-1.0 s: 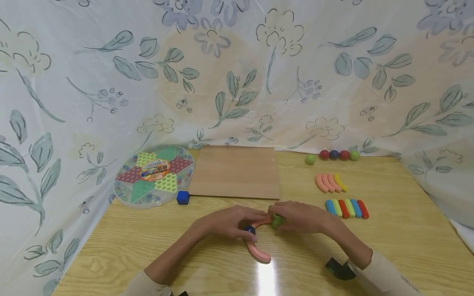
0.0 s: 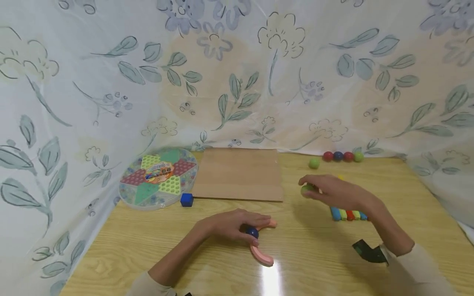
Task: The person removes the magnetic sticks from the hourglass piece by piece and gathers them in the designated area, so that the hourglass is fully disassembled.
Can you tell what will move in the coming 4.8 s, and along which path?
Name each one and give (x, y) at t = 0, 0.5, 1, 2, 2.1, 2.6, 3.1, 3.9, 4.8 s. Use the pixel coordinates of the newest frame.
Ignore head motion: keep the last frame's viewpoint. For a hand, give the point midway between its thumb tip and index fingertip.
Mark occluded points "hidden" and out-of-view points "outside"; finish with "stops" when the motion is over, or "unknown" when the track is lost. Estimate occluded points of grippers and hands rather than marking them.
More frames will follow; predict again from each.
green ball: (307, 191) (351, 153) (323, 149) hidden hidden (285, 161) stops
pink curved magnetic stick: (267, 224) (268, 224) (268, 224) (267, 222) (267, 220) (269, 221) (269, 223) (291, 201) (351, 176)
pink curved magnetic stick: (261, 257) (261, 257) (260, 257) (260, 254) (260, 252) (256, 248) stops
dark blue ball: (252, 234) (252, 233) (252, 233) (252, 232) (253, 230) (255, 225) stops
right hand: (303, 191) (350, 155) (324, 149) (310, 156) (303, 171) (269, 222) (272, 226) (292, 207) (351, 179)

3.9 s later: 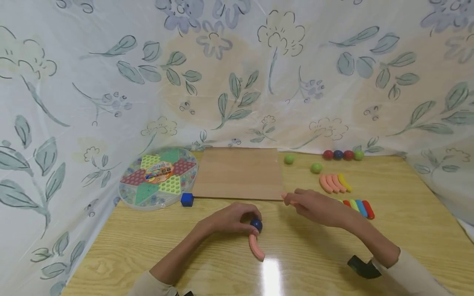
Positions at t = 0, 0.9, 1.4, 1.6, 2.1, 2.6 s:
pink curved magnetic stick: (292, 201) (352, 175) (351, 179) (350, 180) (350, 180) hidden
pink curved magnetic stick: (256, 248) (255, 248) (256, 247) (257, 246) (259, 240) (345, 183)
dark blue ball: (256, 225) (256, 224) (256, 224) (257, 224) (259, 224) (295, 164)
left hand: (262, 228) (262, 227) (263, 227) (263, 227) (266, 226) (300, 167)
right hand: (292, 207) (352, 178) (333, 186) (283, 227) (263, 256) (343, 193)

